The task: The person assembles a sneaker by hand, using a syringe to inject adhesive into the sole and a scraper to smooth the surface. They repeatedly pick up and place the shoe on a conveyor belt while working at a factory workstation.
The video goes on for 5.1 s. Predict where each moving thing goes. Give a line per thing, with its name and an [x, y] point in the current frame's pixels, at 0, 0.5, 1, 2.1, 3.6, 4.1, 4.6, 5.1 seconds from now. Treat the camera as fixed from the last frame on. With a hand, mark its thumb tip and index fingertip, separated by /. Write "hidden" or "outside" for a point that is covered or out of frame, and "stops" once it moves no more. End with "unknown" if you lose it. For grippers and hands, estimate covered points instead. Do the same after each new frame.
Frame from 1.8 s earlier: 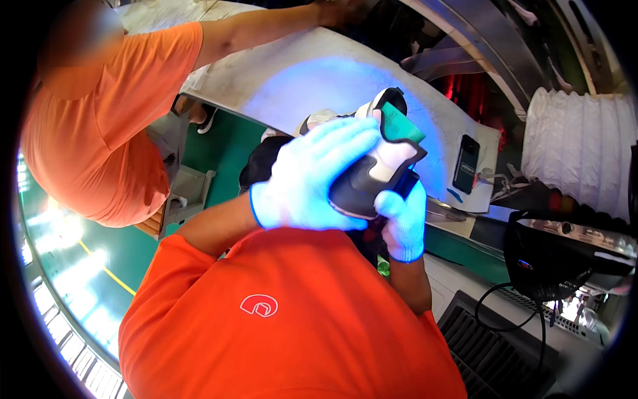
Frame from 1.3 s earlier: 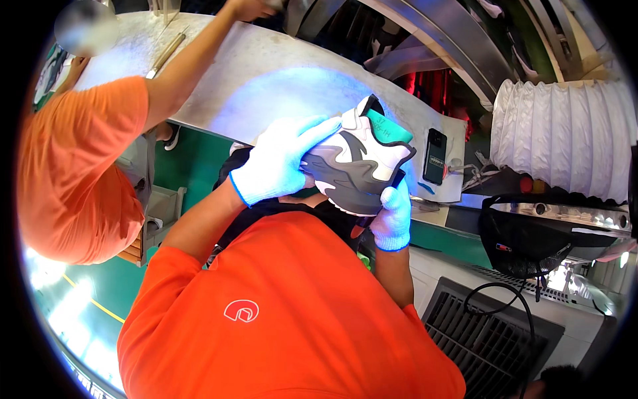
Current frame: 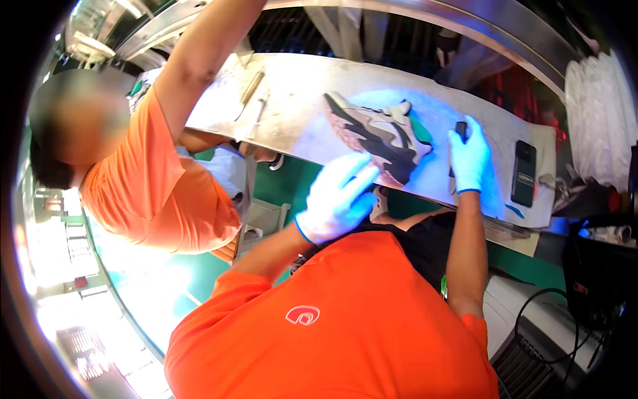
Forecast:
clear adhesive syringe: [257, 115] [257, 112] [285, 127] [445, 92] [417, 99] [420, 182] stops
left hand: [370, 197]/[374, 167] [256, 115]/[247, 108] [294, 144]/[301, 133] [373, 226]/[373, 200] [370, 192]/[349, 171] [370, 188]/[342, 180] stops
right hand: [452, 132]/[467, 117] [412, 157]/[437, 134] [347, 177]/[372, 139] [457, 102]/[443, 104] [427, 113]/[417, 120] [422, 193]/[421, 181] [419, 188]/[415, 178] [418, 186]/[414, 177]

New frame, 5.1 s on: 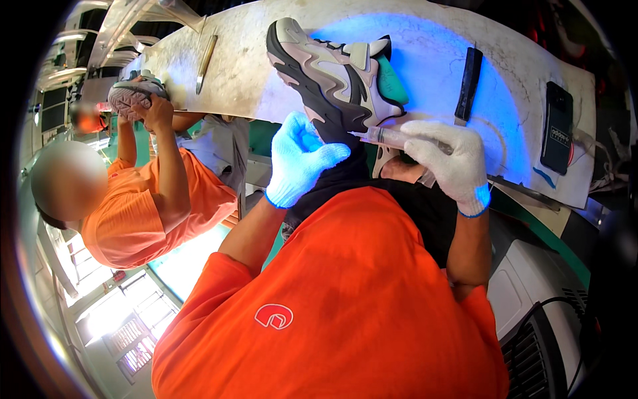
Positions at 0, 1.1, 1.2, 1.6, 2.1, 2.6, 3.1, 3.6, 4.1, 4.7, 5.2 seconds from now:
white and grey sneaker with sole: [334, 82] [337, 79] [337, 80] [338, 80] [338, 79] [338, 79] [337, 77] [339, 80] [330, 78] [330, 78] [353, 61]
clear adhesive syringe: [397, 139] [394, 135] [394, 136] [393, 137] [396, 139] [394, 129] [394, 124] [420, 120] [273, 112] [242, 61] [242, 61]
left hand: [344, 148]/[313, 140] [347, 141]/[317, 134] [348, 141]/[320, 132] [347, 141]/[318, 133] [350, 141]/[318, 133] [349, 143]/[317, 134] [352, 144]/[318, 133] [340, 158]/[324, 147] [275, 109]/[281, 99] [251, 67]/[232, 37] [325, 86]/[328, 31]
right hand: [408, 142]/[403, 129] [409, 136]/[403, 126] [409, 138]/[401, 127] [405, 143]/[403, 128] [407, 144]/[404, 131] [412, 133]/[405, 116] [404, 126]/[400, 113] [441, 131]/[434, 103] [295, 179]/[288, 132] [431, 166]/[450, 144] [405, 175]/[413, 163]

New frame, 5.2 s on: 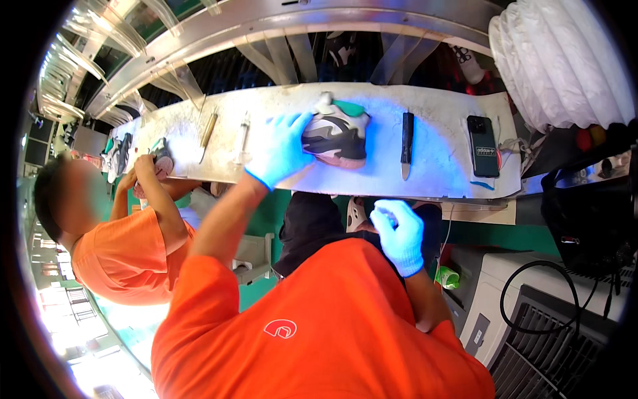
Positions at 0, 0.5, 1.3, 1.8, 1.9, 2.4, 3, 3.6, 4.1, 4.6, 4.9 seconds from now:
white and grey sneaker with sole: [331, 135] [320, 162] [443, 107] [436, 120] stops
white sneaker upper on green last: hidden hidden hidden hidden hidden hidden [327, 75] [306, 143] [312, 155] [308, 163] [301, 172]
black and pink shoe sole: hidden hidden outside outside outside outside outside outside outside [381, 62] [364, 162]
left hand: [308, 157]/[310, 115] [306, 182]/[269, 134] [423, 170]/[416, 140] [334, 160]/[325, 150] [337, 162]/[327, 154] [345, 104]/[332, 75] [320, 53]/[315, 51] [328, 219]/[308, 170] [364, 207]/[360, 173] [317, 218]/[334, 202] [315, 223]/[324, 210]
right hand: [374, 213]/[379, 204] [339, 173]/[356, 143] [444, 129]/[432, 125] [388, 154]/[403, 130] [370, 72]/[395, 44] outside outside outside outside [390, 143]/[386, 124] [368, 221]/[369, 202]

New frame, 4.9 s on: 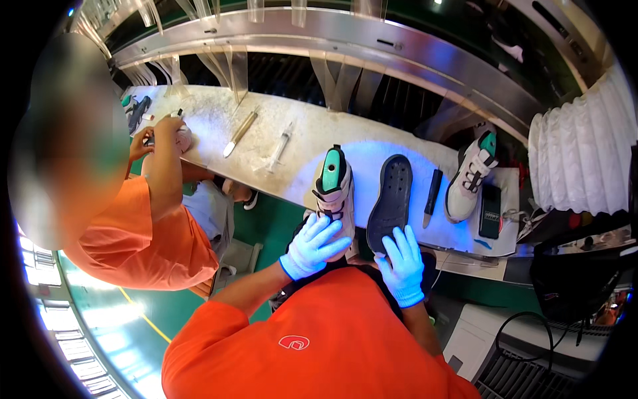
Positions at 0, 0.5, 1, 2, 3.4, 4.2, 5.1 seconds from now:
white sneaker upper on green last: [334, 198] [337, 200] [372, 195] [370, 225] [366, 218] [376, 207] [360, 205]
black and pink shoe sole: [390, 202] [389, 206] [393, 255] [370, 268] [357, 277] [350, 252] [332, 241]
left hand: [332, 248]/[348, 238] [326, 246]/[340, 239] [377, 221]/[379, 181] [369, 281]/[350, 271] [342, 265]/[352, 246] [345, 271]/[354, 227] [344, 254]/[343, 219]
right hand: [382, 256]/[388, 240] [389, 251]/[393, 233] [391, 273]/[403, 254] [368, 276]/[382, 266] [335, 277]/[366, 242] [339, 251]/[376, 222] [321, 244]/[356, 220]

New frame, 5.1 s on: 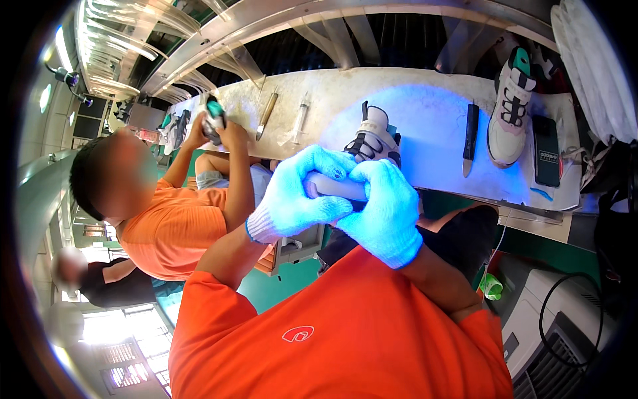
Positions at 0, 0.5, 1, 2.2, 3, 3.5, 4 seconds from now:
white sneaker upper on green last: [361, 158] [363, 158] [357, 154] [356, 143] [353, 134] [359, 136] [351, 135]
black and pink shoe sole: [341, 201] [355, 209] [349, 198] [343, 179] [338, 165] [345, 164] [346, 168]
left hand: [345, 213]/[342, 175] [340, 209]/[341, 170] [330, 203]/[330, 168] [325, 186]/[320, 153] [327, 177]/[322, 132] [338, 171]/[333, 134] [332, 159]/[329, 111]
right hand: [327, 205]/[354, 175] [346, 222]/[374, 195] [342, 207]/[366, 174] [349, 189]/[370, 173] [336, 179]/[359, 146] [349, 182]/[371, 146] [346, 179]/[369, 147]

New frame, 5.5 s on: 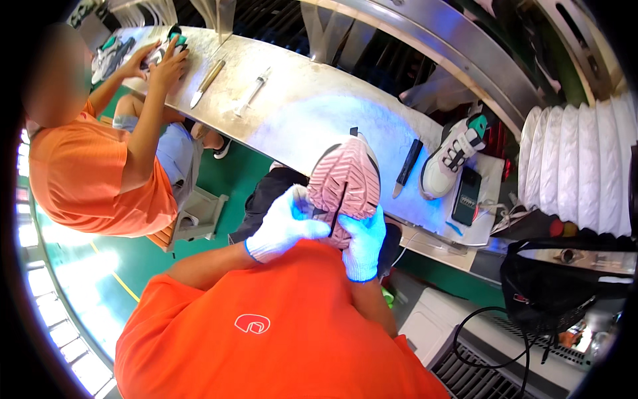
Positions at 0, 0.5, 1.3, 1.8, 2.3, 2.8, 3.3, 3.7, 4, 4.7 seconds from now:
white sneaker upper on green last: [357, 142] [365, 185] [313, 185] [349, 196] [351, 204] [355, 204] [347, 194] [347, 207] [345, 193] [346, 160]
black and pink shoe sole: [343, 190] [364, 225] [295, 221] [349, 267] [344, 268] [342, 270] [342, 258] [331, 239] [340, 240] [363, 218]
left hand: [326, 227]/[319, 195] [335, 240]/[325, 213] [284, 252]/[286, 234] [335, 258]/[343, 249] [338, 275]/[345, 247] [340, 275]/[341, 251] [342, 273]/[353, 246] [311, 261]/[319, 223] [323, 246]/[328, 226] [359, 216]/[375, 195]
right hand: [336, 217]/[361, 190] [374, 246]/[414, 191] [273, 256]/[311, 206] [319, 266]/[352, 230] [331, 276]/[361, 250] [345, 283]/[360, 262] [328, 272]/[354, 244] [320, 263]/[352, 220] [319, 260]/[336, 227] [356, 226]/[373, 206]

